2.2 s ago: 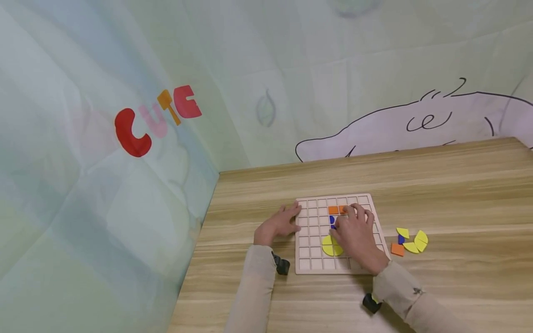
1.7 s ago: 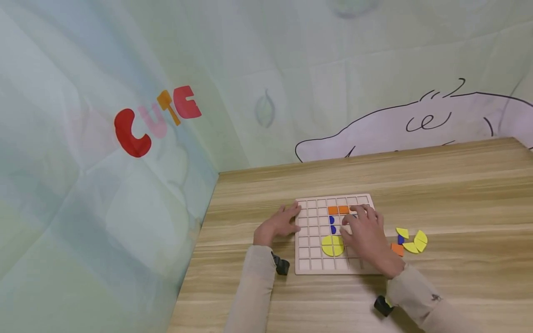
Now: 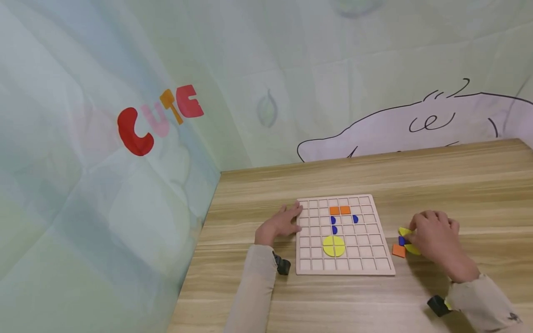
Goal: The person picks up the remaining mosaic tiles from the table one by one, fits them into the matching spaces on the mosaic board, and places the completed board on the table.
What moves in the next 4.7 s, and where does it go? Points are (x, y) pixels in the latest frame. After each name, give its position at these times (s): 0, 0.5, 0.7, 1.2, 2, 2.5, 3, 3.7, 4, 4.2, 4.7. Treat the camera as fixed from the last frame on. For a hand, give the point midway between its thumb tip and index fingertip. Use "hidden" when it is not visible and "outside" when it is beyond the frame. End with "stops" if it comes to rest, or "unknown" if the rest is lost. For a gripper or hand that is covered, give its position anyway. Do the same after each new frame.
yellow quarter-circle tile: (404, 231) (395, 224) (386, 226) (364, 239) (353, 250) stops
right hand: (394, 233) (384, 226) (377, 227) (355, 238) (343, 248) (343, 249) (344, 249) (376, 238) (401, 242) (400, 245) (399, 247)

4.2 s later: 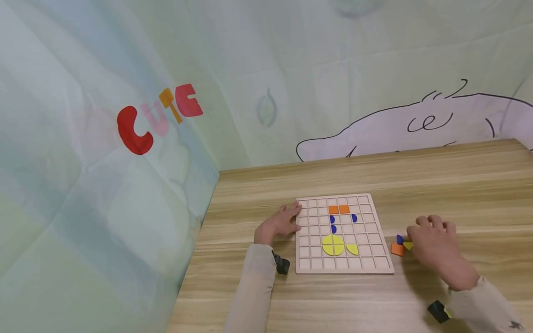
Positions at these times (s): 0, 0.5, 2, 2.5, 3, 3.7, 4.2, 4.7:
yellow quarter-circle tile: (408, 245) (408, 244) (375, 227) (353, 234) (350, 237) stops
right hand: (399, 244) (397, 246) (363, 225) (343, 230) (339, 232) (336, 231) (333, 234) (339, 236)

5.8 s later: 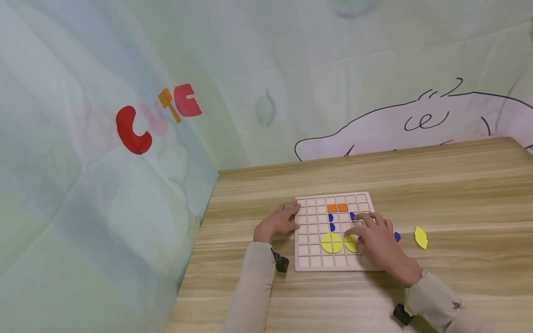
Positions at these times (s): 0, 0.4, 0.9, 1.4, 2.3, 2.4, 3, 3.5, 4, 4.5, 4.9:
yellow quarter-circle tile: (420, 233) (420, 233) (418, 231) (418, 232) (413, 229) (409, 228) (386, 225) (369, 233) (362, 236) stops
right hand: (341, 235) (355, 228) (408, 233) (408, 238) (401, 229) (399, 227) (375, 223) (358, 230) (350, 232) stops

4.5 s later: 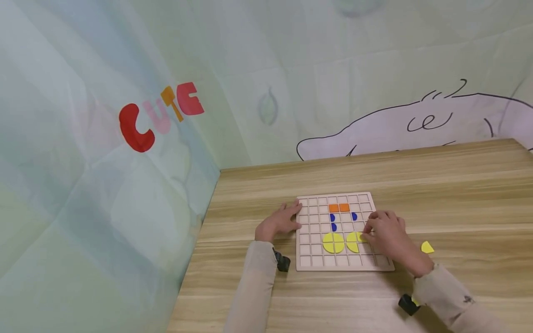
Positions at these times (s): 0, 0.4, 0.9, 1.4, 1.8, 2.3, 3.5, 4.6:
yellow quarter-circle tile: (427, 247) (427, 247) (427, 247) (425, 244) (428, 246) (428, 249) (415, 236) (364, 247)
right hand: (352, 235) (354, 232) (396, 232) (412, 244) (412, 246) (415, 248) (403, 238) (356, 247)

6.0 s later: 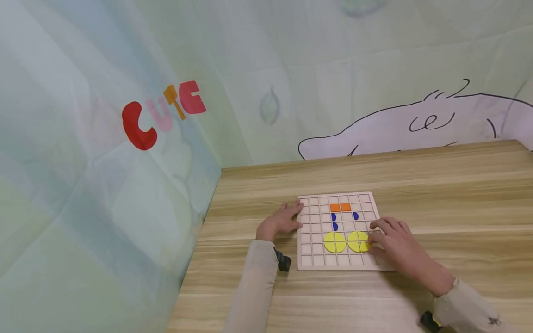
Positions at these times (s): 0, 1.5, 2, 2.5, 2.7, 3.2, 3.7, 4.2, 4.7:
blue semicircle tile: (401, 237) (401, 237) (401, 237) (401, 237) (401, 237) (401, 236) (399, 235) (388, 225) (367, 223)
right hand: (357, 245) (350, 247) (357, 244) (378, 232) (393, 233) (387, 237) (384, 237) (373, 226) (353, 226)

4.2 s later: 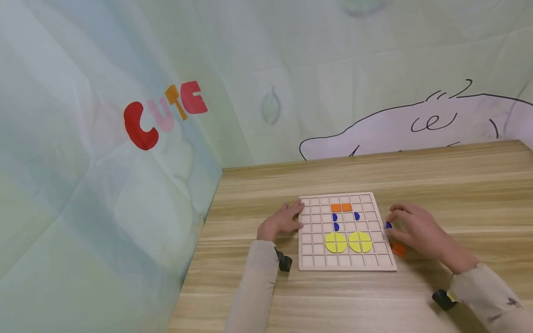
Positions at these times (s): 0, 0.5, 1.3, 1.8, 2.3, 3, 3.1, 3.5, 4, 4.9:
blue semicircle tile: (389, 226) (368, 224) (359, 225) stops
orange square tile: (399, 250) (399, 250) (399, 250) (399, 250) (397, 249) (398, 248) (399, 248) (398, 249) (391, 231) (361, 206)
right hand: (374, 226) (354, 226) (350, 224) (356, 225) (381, 245) (383, 250) (384, 250) (384, 249) (378, 231) (350, 206)

